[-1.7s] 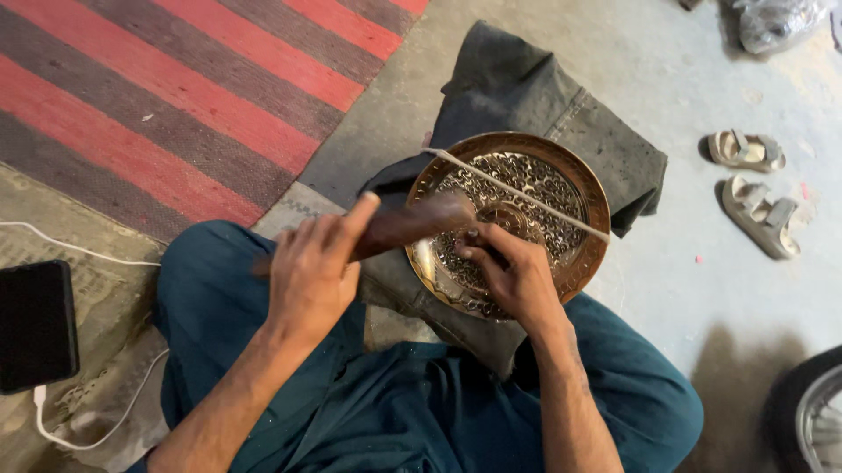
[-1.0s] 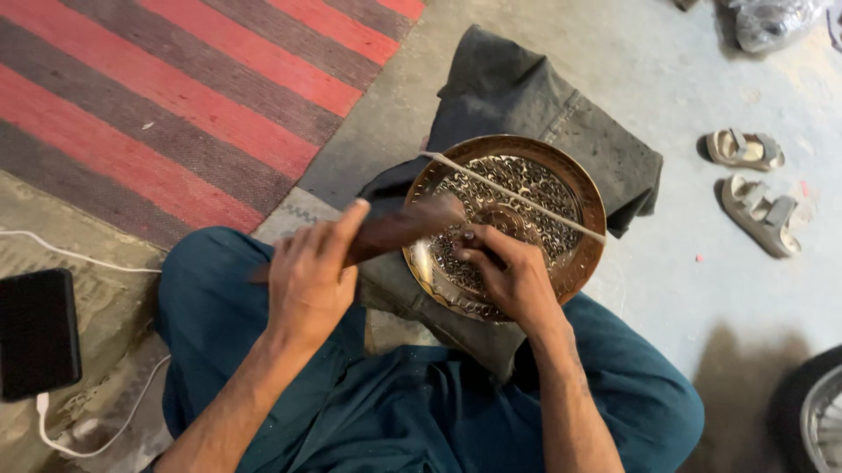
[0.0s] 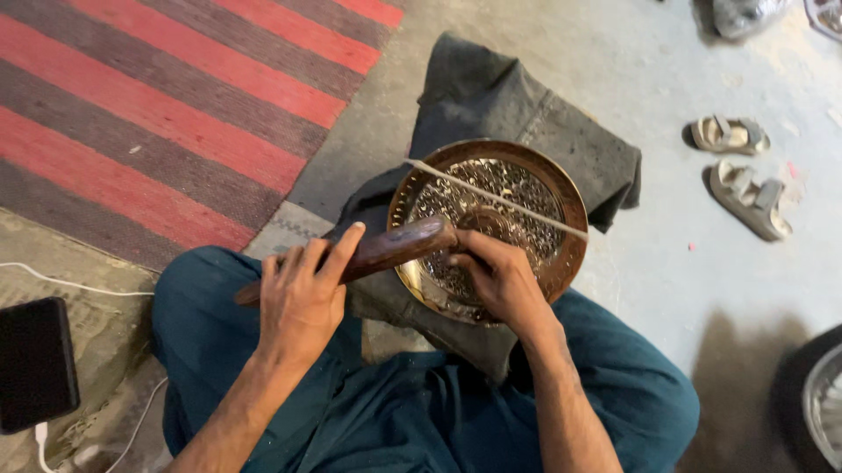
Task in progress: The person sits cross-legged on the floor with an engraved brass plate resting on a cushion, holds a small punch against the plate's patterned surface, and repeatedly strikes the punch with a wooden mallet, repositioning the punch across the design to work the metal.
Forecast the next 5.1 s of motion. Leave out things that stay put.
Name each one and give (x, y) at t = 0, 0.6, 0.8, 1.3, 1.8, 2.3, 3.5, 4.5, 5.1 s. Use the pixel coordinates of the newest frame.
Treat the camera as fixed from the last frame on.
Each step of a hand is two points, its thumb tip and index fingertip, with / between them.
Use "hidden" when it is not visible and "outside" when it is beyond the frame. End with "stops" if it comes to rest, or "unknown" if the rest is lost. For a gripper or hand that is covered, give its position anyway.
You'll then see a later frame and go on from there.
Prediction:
wooden mallet: (358, 259) (278, 257) (295, 275) (363, 251) (366, 226) (361, 220) (362, 203) (384, 213) (380, 221)
small metal punch: (481, 242) (515, 241) (489, 243) (483, 246) (482, 249) hidden hidden hidden hidden
left hand: (339, 285)/(356, 226) (355, 306)/(317, 248) (381, 286)/(361, 239) (338, 298)/(341, 233) (337, 258)/(365, 192) (347, 219)/(402, 187) (363, 198)/(416, 173) (364, 212)/(416, 176) (366, 218)/(416, 191)
right hand: (454, 259)/(449, 235) (495, 253)/(497, 236) (475, 255)/(475, 241) (469, 252)/(473, 239) (466, 252)/(472, 240) (467, 256)/(476, 244) (467, 255)/(474, 241) (471, 260)/(475, 246) (474, 263)/(480, 251)

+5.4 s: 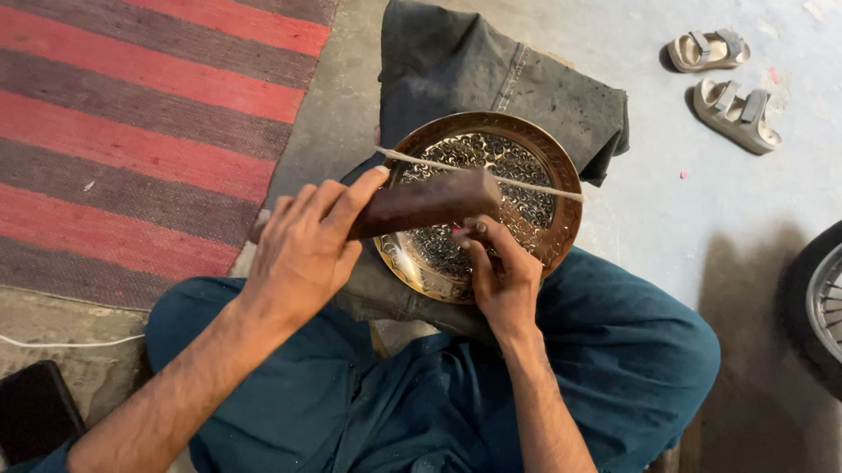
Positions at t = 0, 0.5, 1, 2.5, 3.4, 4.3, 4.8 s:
wooden mallet: (382, 210) (355, 220) (377, 221) (359, 241) (353, 225) (363, 227) (402, 204)
small metal punch: (476, 229) (482, 228) (488, 226) (482, 229) hidden (493, 224) (486, 228)
left hand: (353, 238)/(379, 168) (338, 216)/(388, 177) (348, 262)/(355, 196) (336, 278)/(354, 202) (344, 223)/(386, 180) (344, 246)/(378, 185) (368, 250)/(384, 169)
right hand: (468, 243)/(468, 228) (472, 242)/(470, 228) (474, 238)/(476, 220) (465, 236)/(472, 220) (468, 238)/(473, 223) stops

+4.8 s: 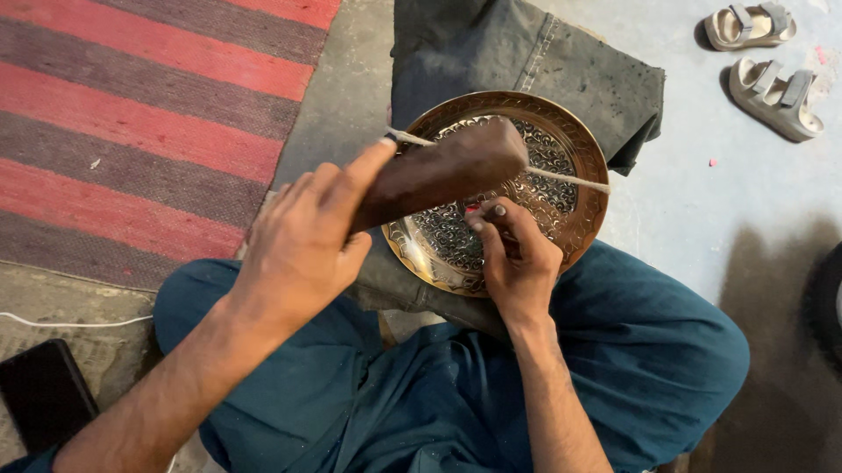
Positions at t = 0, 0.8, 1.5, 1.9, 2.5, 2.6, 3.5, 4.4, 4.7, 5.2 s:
wooden mallet: (401, 184) (371, 199) (354, 212) (240, 309) (237, 304) (241, 303) (377, 334) (374, 324) stops
small metal punch: (495, 213) (519, 211) (544, 209) (707, 295) (712, 318) (690, 288) hidden hidden hidden hidden
beige cord: (533, 171) (533, 171) (533, 171) (533, 171) (533, 171) (533, 171) (533, 171) (501, 143) (500, 129) (495, 148)
left hand: (364, 234)/(380, 144) (347, 210)/(395, 152) (328, 252)/(346, 178) (256, 355)/(222, 313) (248, 343)/(217, 316) (250, 344)/(220, 317) (394, 369)/(364, 318) (381, 174)/(374, 139) (392, 126)/(398, 89) (393, 43)/(396, 52)
right hand: (480, 223)/(487, 206) (485, 226)/(487, 210) (526, 212)/(534, 196) (695, 292)/(696, 290) (685, 319)/(698, 313) (673, 287)/(687, 288) (550, 239)/(555, 231) (619, 152)/(613, 143) (616, 154)/(603, 155) (613, 146)/(590, 172)

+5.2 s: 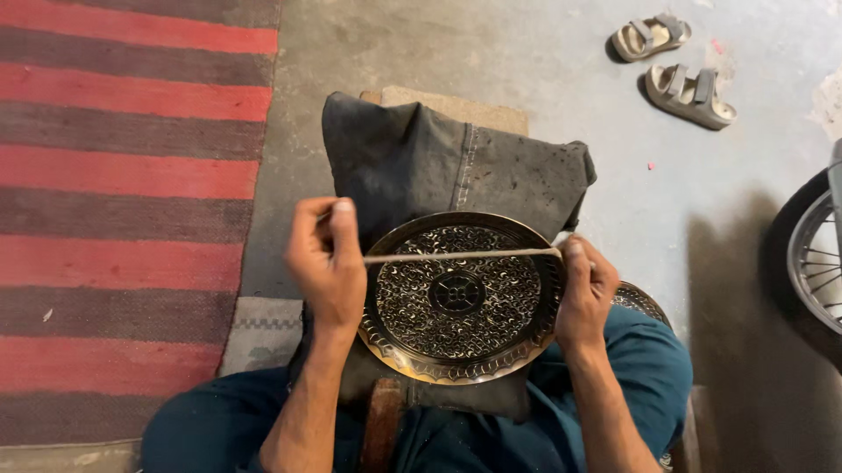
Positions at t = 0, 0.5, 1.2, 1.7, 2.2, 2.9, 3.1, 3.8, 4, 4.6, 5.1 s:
wooden mallet: (382, 431) (382, 431) (365, 447) (276, 459) (338, 413) (342, 414) (341, 413) (342, 386) (343, 382) (337, 385) (299, 405)
small metal punch: hidden hidden (498, 304) (446, 323) (440, 337) hidden hidden (441, 334) (441, 334) (440, 336) (509, 314)
left hand: (342, 204)/(347, 207) (334, 273)/(333, 263) outside/(348, 441) (364, 431)/(340, 427) outside/(298, 413) (325, 433)/(327, 390) (328, 428)/(327, 388) (324, 416)/(316, 382) (323, 412)/(317, 377) (320, 404)/(314, 372) (329, 452)/(283, 404)
right hand: (574, 244)/(558, 268) (574, 251)/(576, 253) (491, 327)/(482, 291) (442, 343)/(430, 324) (435, 348)/(425, 336) (442, 345)/(434, 331) (443, 345)/(436, 331) (438, 347)/(432, 335) (442, 348)/(432, 336) (441, 346)/(429, 332) (494, 323)/(494, 303)

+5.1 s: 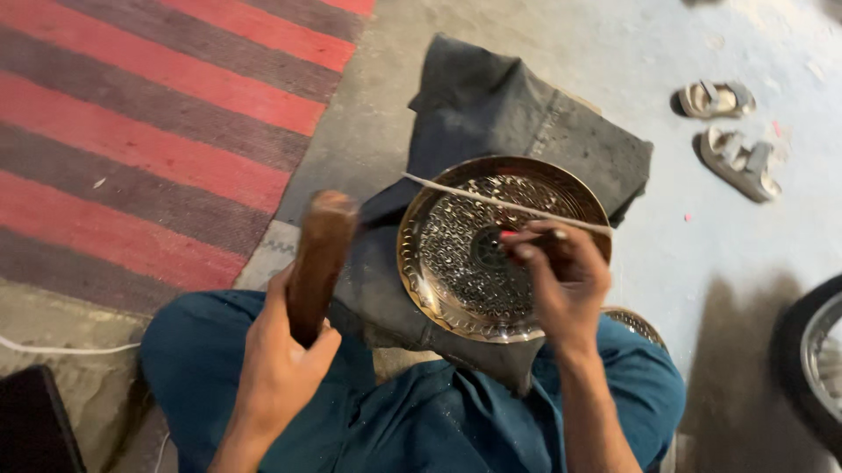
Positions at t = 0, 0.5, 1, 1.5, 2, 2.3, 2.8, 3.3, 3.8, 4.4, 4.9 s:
wooden mallet: (317, 269) (358, 266) (363, 266) (374, 256) (382, 249) (361, 255) (375, 248) (377, 254) (374, 245) (377, 253) (373, 259)
small metal punch: (546, 238) (498, 247) (473, 245) (474, 246) (474, 247) (474, 246) (474, 245) (488, 244) (501, 242) (501, 251) hidden
left hand: (332, 324)/(303, 261) (345, 324)/(333, 251) (326, 297)/(343, 235) (338, 273)/(371, 217) (348, 267)/(365, 211) (337, 261)/(370, 214) (342, 266)/(367, 211) (344, 268)/(363, 212) (350, 297)/(351, 225) (344, 264)/(395, 208) (363, 255)/(417, 205)
right hand: (527, 246)/(534, 223) (479, 257)/(482, 238) (463, 259)/(467, 235) (466, 264)/(465, 244) (466, 259)/(465, 237) (468, 260)/(467, 243) (469, 259)/(465, 240) (472, 258)/(468, 239) (488, 256)/(491, 234) (484, 259)/(493, 239) (483, 262)/(493, 252)

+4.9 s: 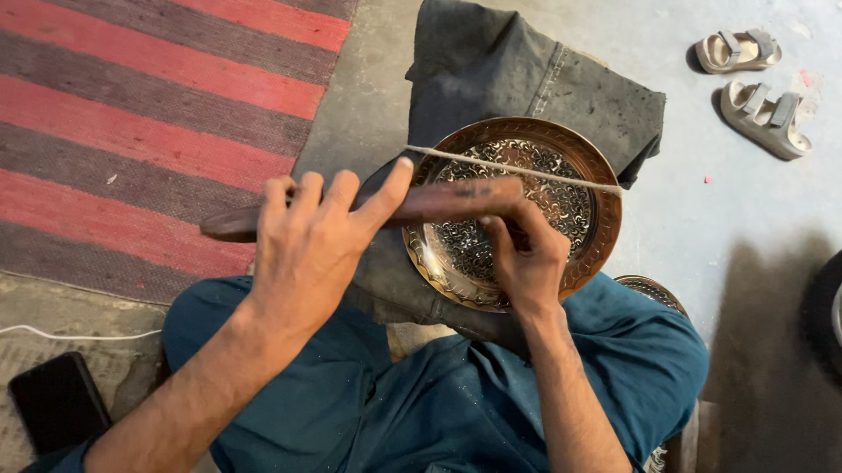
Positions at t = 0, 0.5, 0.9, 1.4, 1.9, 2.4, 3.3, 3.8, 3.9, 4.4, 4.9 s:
wooden mallet: (368, 210) (366, 210) (371, 215) (382, 210) (406, 193) (397, 205) (402, 236) (392, 242) (410, 227) (416, 225) (397, 246)
left hand: (359, 209)/(409, 149) (361, 214)/(401, 159) (363, 225)/(394, 159) (361, 218)/(397, 162) (361, 221)/(397, 163) (369, 228)/(393, 161) (389, 291)/(382, 216) (373, 273)/(391, 205) (380, 270)/(393, 199) (379, 258)/(400, 199) (376, 256)/(406, 202)
right hand: (487, 217)/(496, 206) (490, 218)/(495, 203) (491, 218)/(495, 202) (489, 218)/(490, 203) (489, 223)/(489, 210) (487, 223)/(486, 208) (496, 229)/(495, 211) (499, 233)/(501, 211) stops

